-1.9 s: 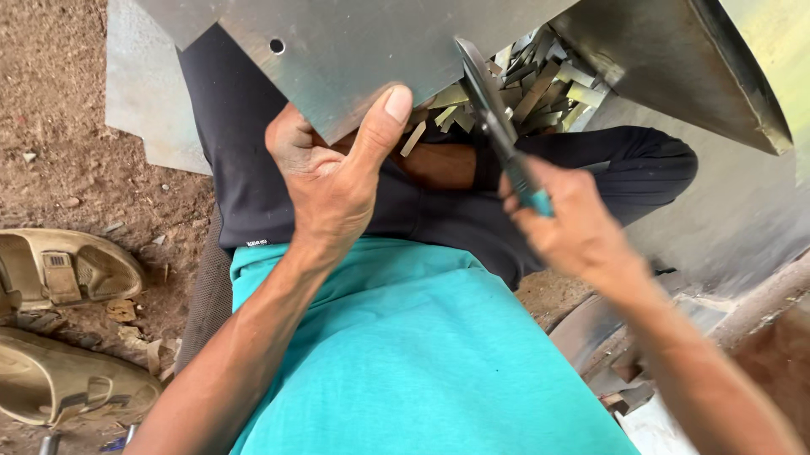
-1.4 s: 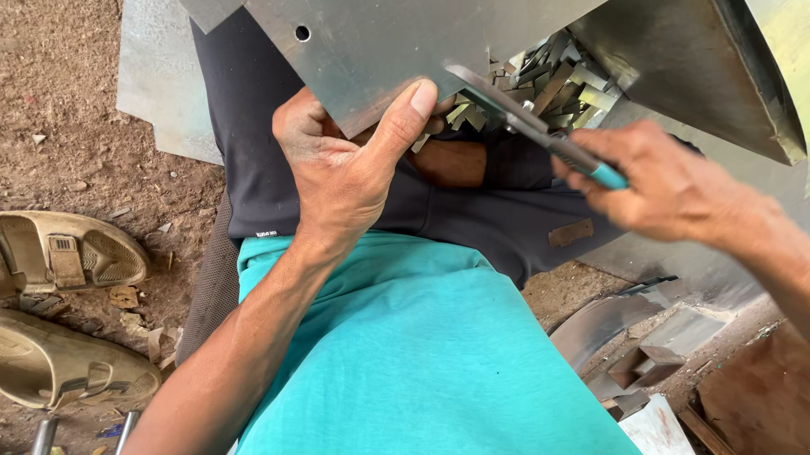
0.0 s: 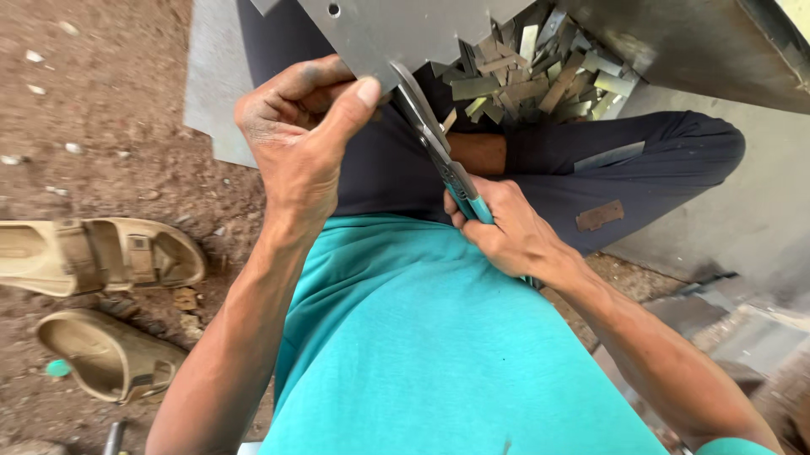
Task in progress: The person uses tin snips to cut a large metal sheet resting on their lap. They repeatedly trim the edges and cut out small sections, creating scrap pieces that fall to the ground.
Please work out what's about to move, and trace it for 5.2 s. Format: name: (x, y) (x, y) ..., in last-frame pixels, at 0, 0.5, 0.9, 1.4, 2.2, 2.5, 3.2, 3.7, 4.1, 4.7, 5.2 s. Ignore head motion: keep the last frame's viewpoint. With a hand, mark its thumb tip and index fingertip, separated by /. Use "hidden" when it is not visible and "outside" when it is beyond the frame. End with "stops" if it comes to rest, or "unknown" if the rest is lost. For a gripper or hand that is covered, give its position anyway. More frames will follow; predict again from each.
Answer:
tin snips with teal handles: (445, 162) (501, 251) stops
large metal sheet: (405, 28) outside outside outside hidden hidden hidden hidden hidden hidden hidden
large metal sheet: hidden outside outside outside outside outside outside (656, 8) (677, 32) (666, 49) (653, 49)
small brown metal template: (600, 215) (600, 215) (600, 215) (600, 215) (600, 215) (600, 215) (661, 219) (702, 221) (724, 202) (715, 218) (675, 217)
left hand: (355, 79)/(350, 52) (485, 115)/(477, 85) outside unknown
right hand: (476, 228)/(464, 215) (509, 275)/(520, 250) (750, 137)/(725, 111) outside outside (723, 231)/(728, 243) (573, 236)/(580, 210) (683, 234)/(689, 230) (733, 186)/(737, 179) (695, 220)/(700, 212) (705, 191)/(699, 181)

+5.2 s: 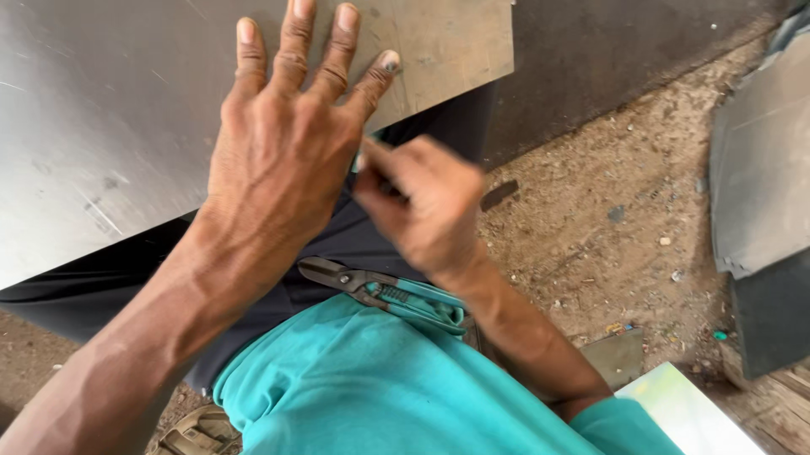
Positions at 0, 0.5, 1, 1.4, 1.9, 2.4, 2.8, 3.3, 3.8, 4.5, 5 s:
tin snips with teal handles: (377, 292) (377, 292) (440, 279) (314, 263) (304, 253) (387, 233) (373, 231) (377, 216) (362, 179) (440, 175) (452, 184)
large metal sheet: (190, 95) (170, 156) (110, 261) (126, 266) (121, 283) (118, 195) (179, 184) (184, 182) (172, 172) (146, 158) (92, 170)
small brown metal template: (473, 124) (447, 151) (425, 175) stops
left hand: (337, 131)/(392, 61) (406, 226)/(404, 189) (76, 320)/(72, 302) (221, 323)/(197, 268) (208, 325)/(177, 277) (272, 199)/(276, 183) (306, 184)/(313, 171) (316, 185)/(316, 177) (323, 185)/(323, 179) (363, 141)/(336, 106) (229, 219)/(248, 192)
right hand: (385, 142)/(391, 120) (458, 275)/(460, 237) (479, 288)/(467, 267) (421, 283)/(386, 255) (404, 256)/(399, 241) (425, 315)/(395, 271) (385, 316)/(359, 266) (385, 291)/(374, 280) (373, 264)/(366, 255) (459, 238)/(456, 234) (437, 276)/(423, 248)

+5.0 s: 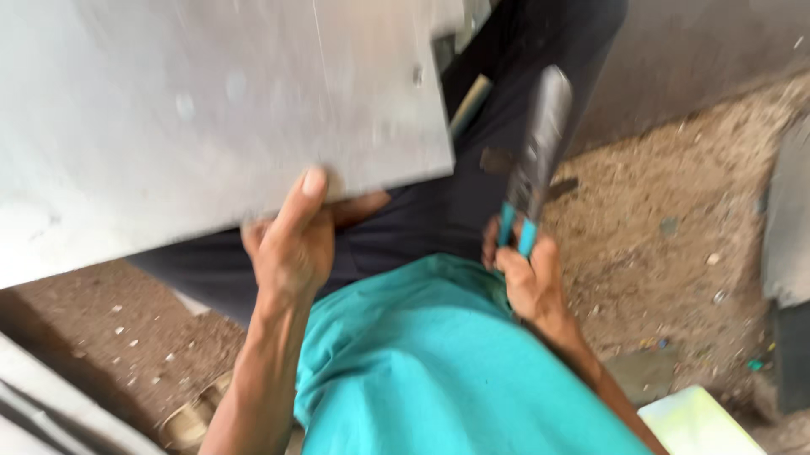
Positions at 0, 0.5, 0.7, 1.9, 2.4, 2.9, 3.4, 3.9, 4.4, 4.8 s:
tin snips with teal handles: (532, 171) (463, 163) (464, 164) (385, 216) (363, 224) (415, 223) (445, 195) (444, 197) (460, 204) (428, 201)
large metal sheet: (215, 114) (282, 78) (286, 73) (188, 221) (184, 216) (166, 237) (230, 155) (215, 171) (210, 184) (211, 151)
left hand: (326, 177)/(337, 156) (448, 100)/(450, 90) (448, 106)/(452, 99) (258, 281)/(227, 249) (267, 282)/(234, 244) (236, 307)/(216, 280) (364, 152)/(372, 137) (327, 164)/(332, 150) (310, 189)/(327, 177) (348, 149)/(349, 131)
right hand: (498, 263)/(484, 235) (434, 252)/(417, 220) (438, 252)/(422, 230) (449, 256)/(418, 237) (414, 261)/(409, 247) (468, 266)/(445, 248) (452, 288)/(432, 257) (450, 286)/(435, 266) (502, 273)/(488, 260) (428, 301)/(410, 256)

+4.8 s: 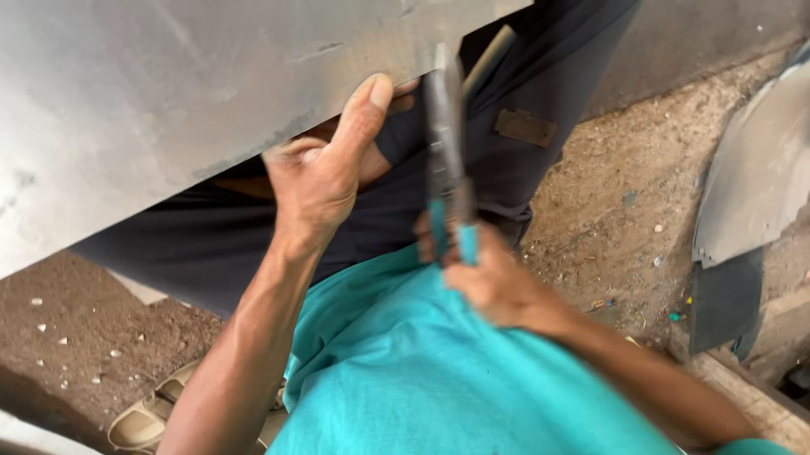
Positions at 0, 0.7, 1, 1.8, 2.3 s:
tin snips with teal handles: (447, 164) (477, 149) (477, 147) (425, 158) (482, 179)
large metal sheet: (202, 88) (177, 116) (166, 114) (121, 114) (108, 106)
left hand: (381, 97)/(379, 75) (345, 112)/(354, 95) (348, 118)/(346, 100) (345, 91)/(342, 73) (30, 219)/(31, 204)
right hand: (448, 273)/(423, 225) (518, 226)/(494, 201) (530, 214)/(516, 205) (447, 245)/(452, 225) (493, 247)/(489, 237)

